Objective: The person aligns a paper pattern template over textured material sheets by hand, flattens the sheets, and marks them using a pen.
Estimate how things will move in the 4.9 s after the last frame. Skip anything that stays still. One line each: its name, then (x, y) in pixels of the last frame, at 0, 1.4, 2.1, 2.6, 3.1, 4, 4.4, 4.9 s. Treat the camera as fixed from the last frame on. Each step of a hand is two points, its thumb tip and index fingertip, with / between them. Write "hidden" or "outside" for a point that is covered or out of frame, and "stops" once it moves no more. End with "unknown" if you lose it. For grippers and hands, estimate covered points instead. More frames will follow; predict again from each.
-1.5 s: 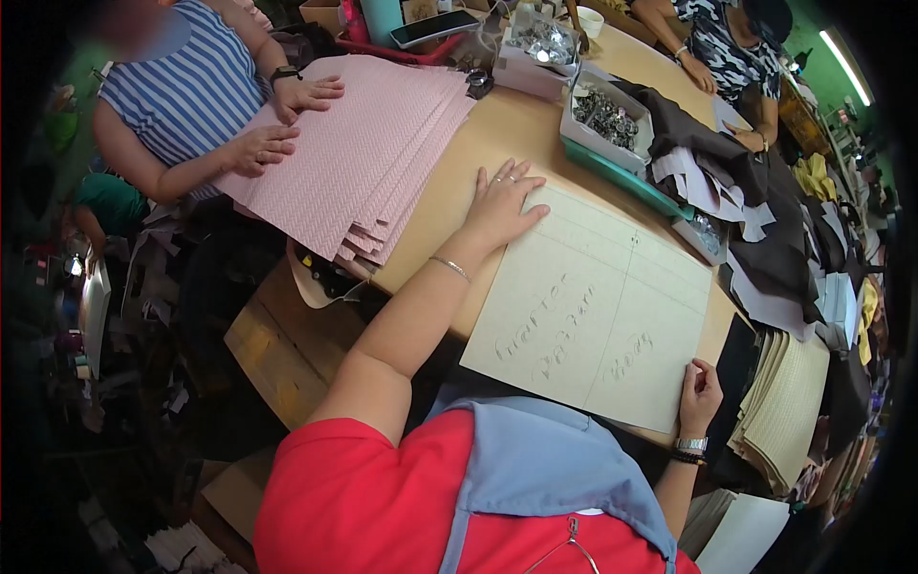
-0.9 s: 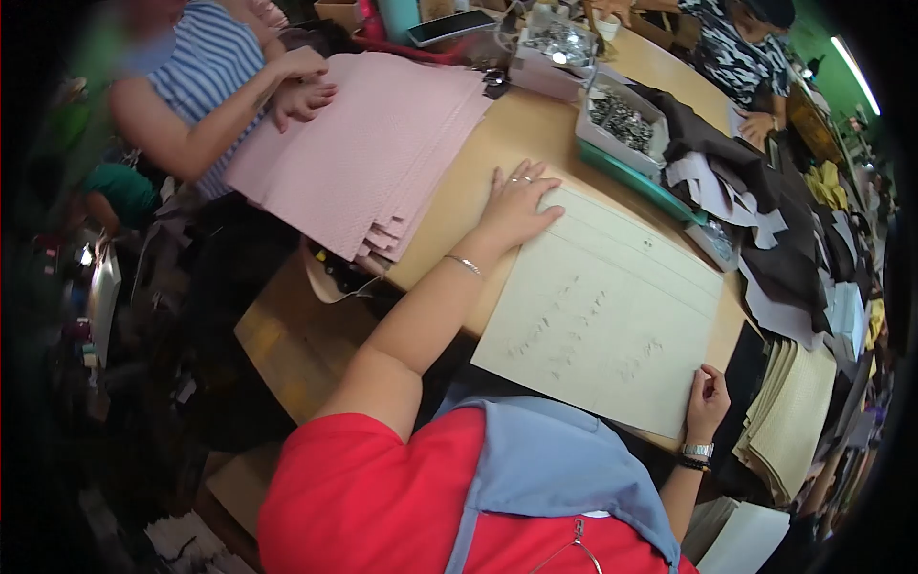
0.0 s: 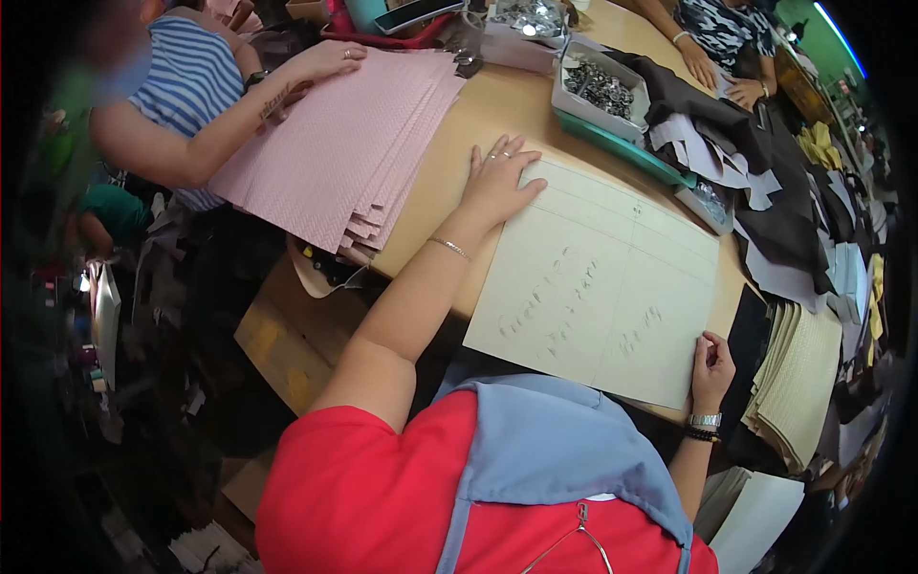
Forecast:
pale green paper pattern template: (597, 284) (597, 284) (597, 284) (620, 297) (744, 349) (826, 383) (813, 344) (802, 327)
pink textured sheet: (333, 143) (335, 129) (348, 130) (469, 210) (521, 239) (607, 277) stops
left hand: (541, 186)/(535, 156) (398, 147)/(372, 127) (391, 126)/(388, 130) (504, 261)/(507, 197) (581, 284)/(571, 226) (648, 174)/(621, 173) (669, 145)/(655, 166) (694, 199)/(675, 180)

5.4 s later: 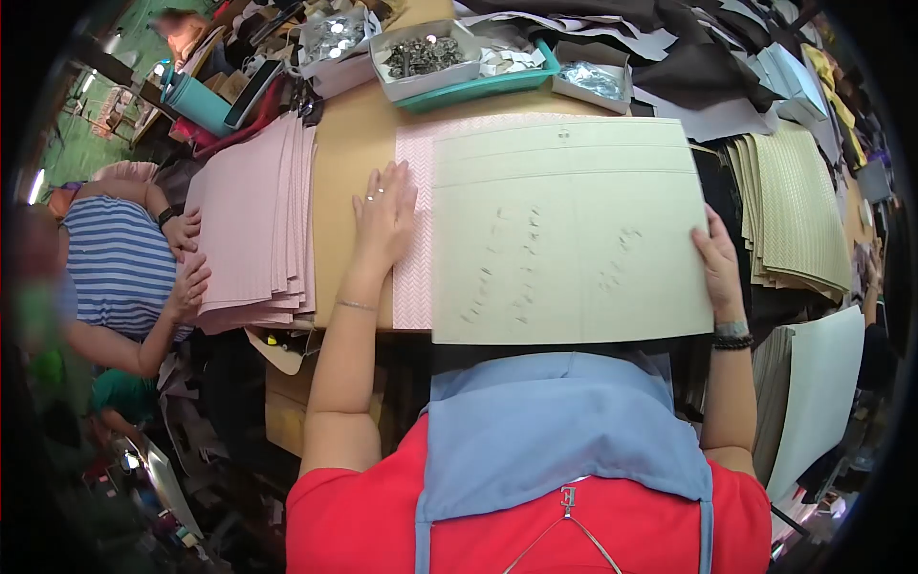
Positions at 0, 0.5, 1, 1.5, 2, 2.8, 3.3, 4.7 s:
pale green paper pattern template: (569, 230) (531, 220) (528, 230) (532, 226) (649, 207) (825, 243) (821, 210) (781, 160)
pink textured sheet: (413, 237) (413, 237) (413, 237) (413, 237) (413, 237) (543, 228) (543, 225) (532, 222)
right hand: (695, 228)/(692, 204) (643, 218)/(660, 189) (632, 219)/(650, 185) (633, 214)/(647, 181) (798, 227)/(793, 209) (864, 286)/(868, 278) (861, 284)/(866, 274) (840, 268)/(839, 256)

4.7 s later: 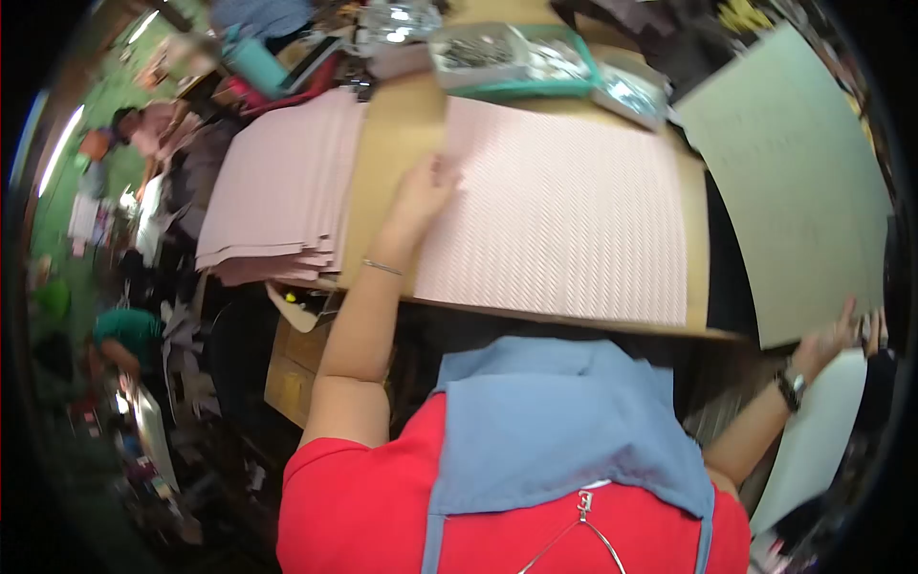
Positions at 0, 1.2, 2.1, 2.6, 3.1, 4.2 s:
pale green paper pattern template: (796, 187) (796, 189) (795, 191) (790, 190) (776, 205) (767, 231)
pink textured sheet: (559, 215) (666, 251) stops
pink textured sheet: (273, 179) (502, 211) (516, 230) (508, 228) (501, 204) (511, 214)
left hand: (456, 176)/(442, 158) (481, 218)/(462, 173) (483, 231)/(466, 178) (408, 208)/(394, 181) (377, 184)/(380, 170) (500, 298)/(474, 297)
right hand: (847, 301)/(847, 291) (851, 294)/(849, 282) (850, 295)/(850, 283) (846, 290)/(843, 276) (828, 295)/(829, 285) (816, 303)/(814, 293)

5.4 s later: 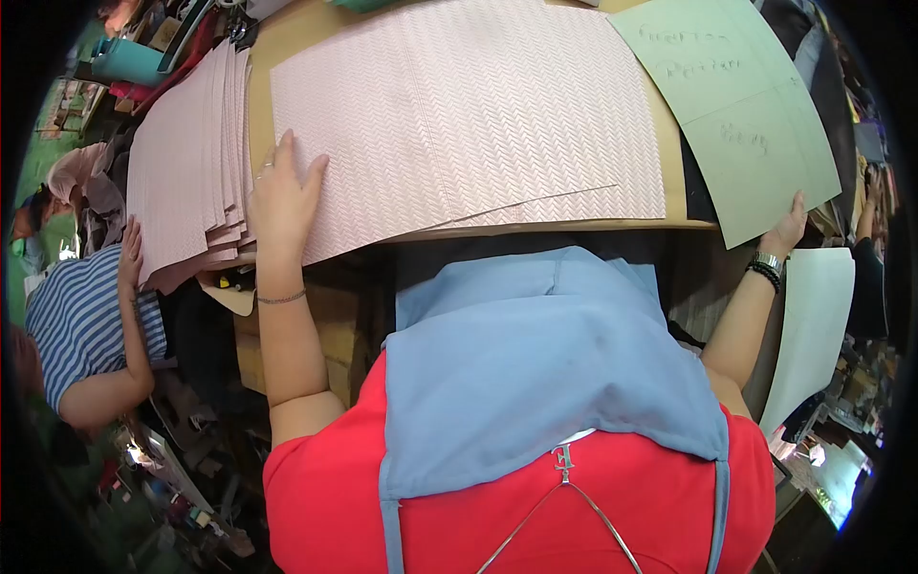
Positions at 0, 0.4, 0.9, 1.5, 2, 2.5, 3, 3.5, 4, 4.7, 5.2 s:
pale green paper pattern template: (734, 112) (737, 110) (733, 109) (735, 112) (735, 116) (736, 116) (740, 116) (809, 133) (799, 125) (756, 93) (572, 93)
pink textured sheet: (631, 151) (631, 151) (631, 151) (631, 151) (631, 151) (499, 110) (530, 94) (531, 72) (518, 121) (514, 114) (512, 220)
pink textured sheet: (438, 122) (422, 122) (201, 176) stops
left hand: (324, 161)/(282, 130) (281, 154)/(281, 143) (98, 211)/(84, 206) (384, 53)/(374, 28) (484, 38)/(462, 7) (479, 36)/(463, 7) (488, 11)/(476, 7) (436, 185)/(452, 186) (447, 151)/(420, 86) (456, 143)/(423, 85) (360, 58)/(347, 48)
right hand: (798, 193)/(797, 185) (800, 192)/(798, 185) (799, 194)/(797, 187) (801, 195)/(796, 187) (799, 202)/(793, 194) (800, 200)/(795, 194) (800, 199)/(797, 190) (853, 241)/(849, 229) (850, 237)/(844, 218) (837, 200)/(822, 169) (716, 87)/(708, 74)

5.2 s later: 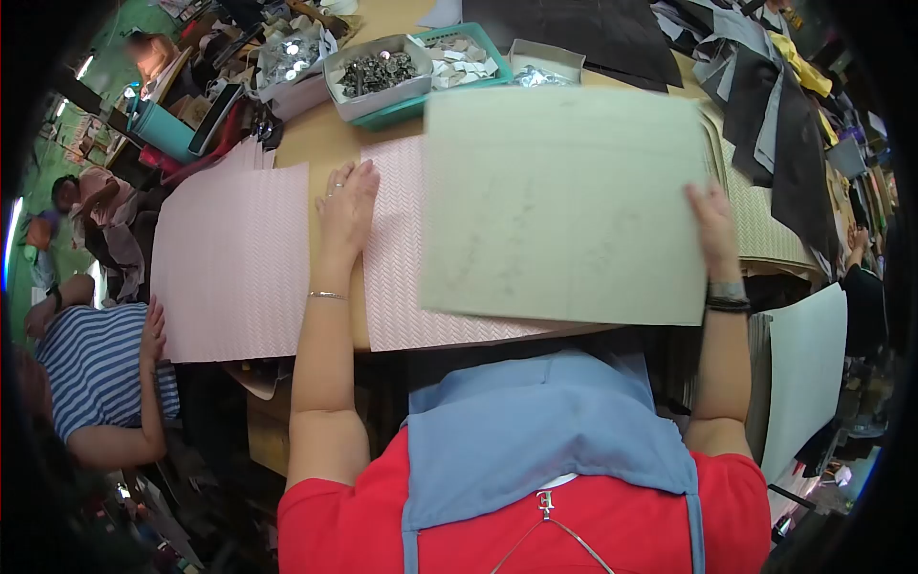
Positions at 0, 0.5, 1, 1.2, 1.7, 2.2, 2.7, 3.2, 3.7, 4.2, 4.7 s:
pale green paper pattern template: (564, 205) (503, 236) (502, 239) (499, 238) (497, 240) (499, 240) (498, 234) (502, 231) (499, 224) stops
left hand: (378, 179)/(365, 165) (395, 222)/(363, 173) (393, 212)/(365, 169) (395, 210)/(365, 168) (394, 210)/(364, 169) (394, 209)/(362, 169) (396, 209)/(362, 168) stops
right hand: (691, 183)/(684, 170) (604, 199)/(615, 159) (591, 197)/(602, 155) (593, 199)/(602, 156) (593, 197)/(601, 155) (592, 197)/(598, 154) (593, 193)/(599, 154) (591, 186)/(598, 154) stops

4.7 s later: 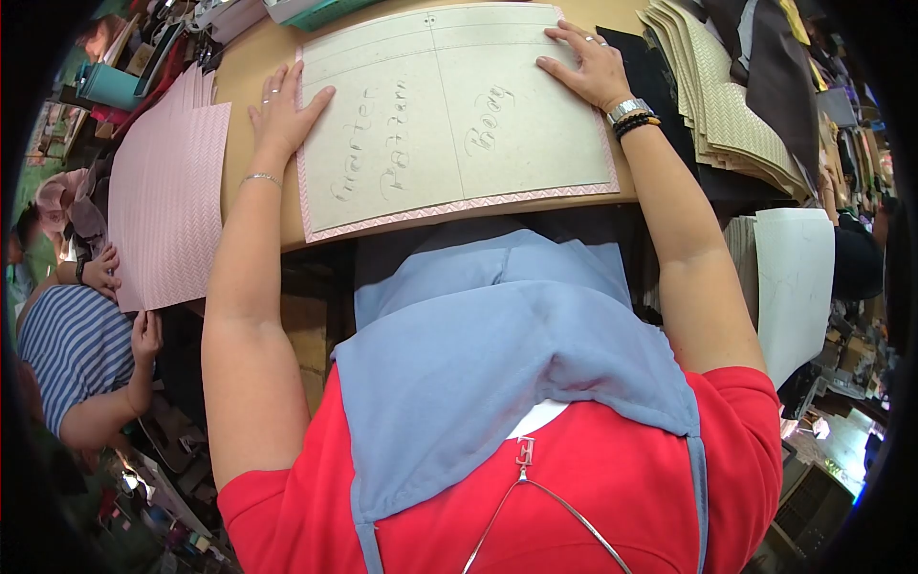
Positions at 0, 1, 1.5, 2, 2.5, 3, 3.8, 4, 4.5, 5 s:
right hand: (541, 63)/(550, 32) (479, 233)/(481, 213) (469, 227)/(463, 213) (463, 236)/(458, 219) (468, 236)/(459, 212) (470, 238)/(466, 214) (470, 238)/(464, 213) (470, 238)/(468, 215) (587, 109)/(591, 89) (585, 111)/(588, 93)

